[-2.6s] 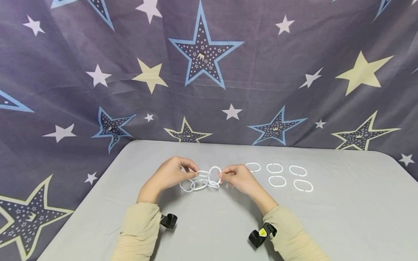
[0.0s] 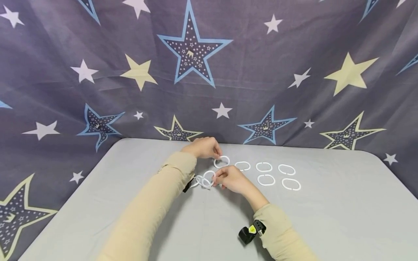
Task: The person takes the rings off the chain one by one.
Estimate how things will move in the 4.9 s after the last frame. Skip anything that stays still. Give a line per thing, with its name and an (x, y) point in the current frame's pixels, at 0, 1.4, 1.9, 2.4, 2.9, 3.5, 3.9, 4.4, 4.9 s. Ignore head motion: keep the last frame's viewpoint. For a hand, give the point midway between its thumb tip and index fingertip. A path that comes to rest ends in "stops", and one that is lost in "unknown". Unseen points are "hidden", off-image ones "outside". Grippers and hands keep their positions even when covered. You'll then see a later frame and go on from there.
left hand: (217, 158) (208, 155) (198, 162) (194, 172) stops

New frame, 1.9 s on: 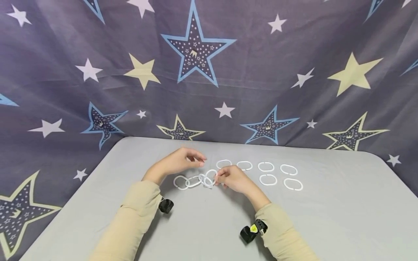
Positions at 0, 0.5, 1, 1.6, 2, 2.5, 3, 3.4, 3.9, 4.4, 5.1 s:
white plastic oval ring: (211, 178) (211, 177) (211, 177) (210, 178) (210, 177) (208, 174) (210, 174) (211, 174) (213, 172) (222, 172) (231, 174)
left hand: (200, 161) (196, 171) stops
right hand: (212, 179) (211, 179) (212, 179) (211, 179) (211, 178) (210, 174) (211, 172) (211, 171) (213, 170) (220, 168) (229, 168)

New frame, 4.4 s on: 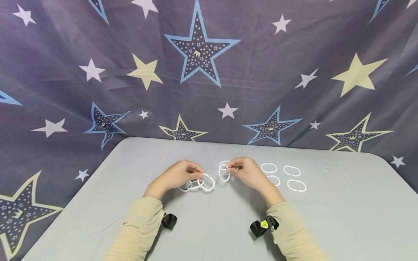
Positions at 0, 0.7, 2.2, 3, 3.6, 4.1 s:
white plastic oval ring: (225, 173) (234, 175) (250, 179) stops
right hand: (223, 169) (232, 169) (245, 173) (235, 170) (215, 175) (211, 173)

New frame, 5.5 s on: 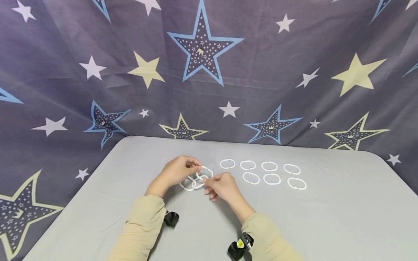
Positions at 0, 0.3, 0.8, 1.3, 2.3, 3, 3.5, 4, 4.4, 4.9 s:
white plastic oval ring: (204, 174) (202, 173) (201, 171) (200, 170) (198, 170) (194, 172) (193, 175) (192, 176) stops
left hand: (198, 167) (197, 166) (196, 165) (196, 162) (194, 161) (191, 163) (190, 165) (189, 167) stops

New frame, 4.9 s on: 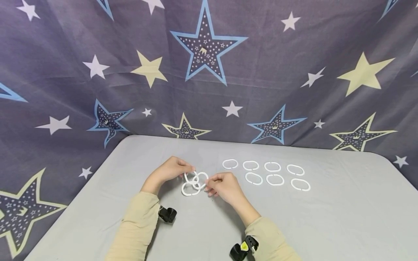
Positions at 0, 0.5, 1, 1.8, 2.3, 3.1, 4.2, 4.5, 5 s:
white plastic oval ring: (191, 176) (190, 175) (193, 166) (198, 162) (207, 160) (213, 163) stops
left hand: (190, 169) (189, 167) (188, 158) (191, 156) (199, 156) (203, 159) (189, 173) (190, 182) (189, 187)

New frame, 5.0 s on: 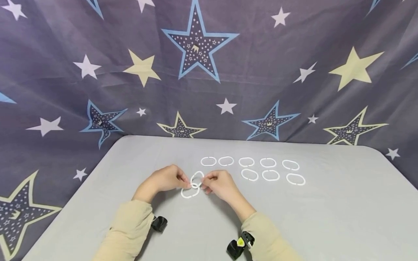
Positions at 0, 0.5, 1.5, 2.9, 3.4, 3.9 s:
white plastic oval ring: (197, 179) (196, 177) (203, 172) (203, 179) (205, 178) (207, 177)
white plastic oval ring: (190, 191) (190, 182) (195, 175) hidden (193, 173) hidden
left hand: (185, 185) (186, 177) (189, 173) unknown
right hand: (197, 180) (198, 178) (204, 168) (203, 173) (205, 173) (207, 170)

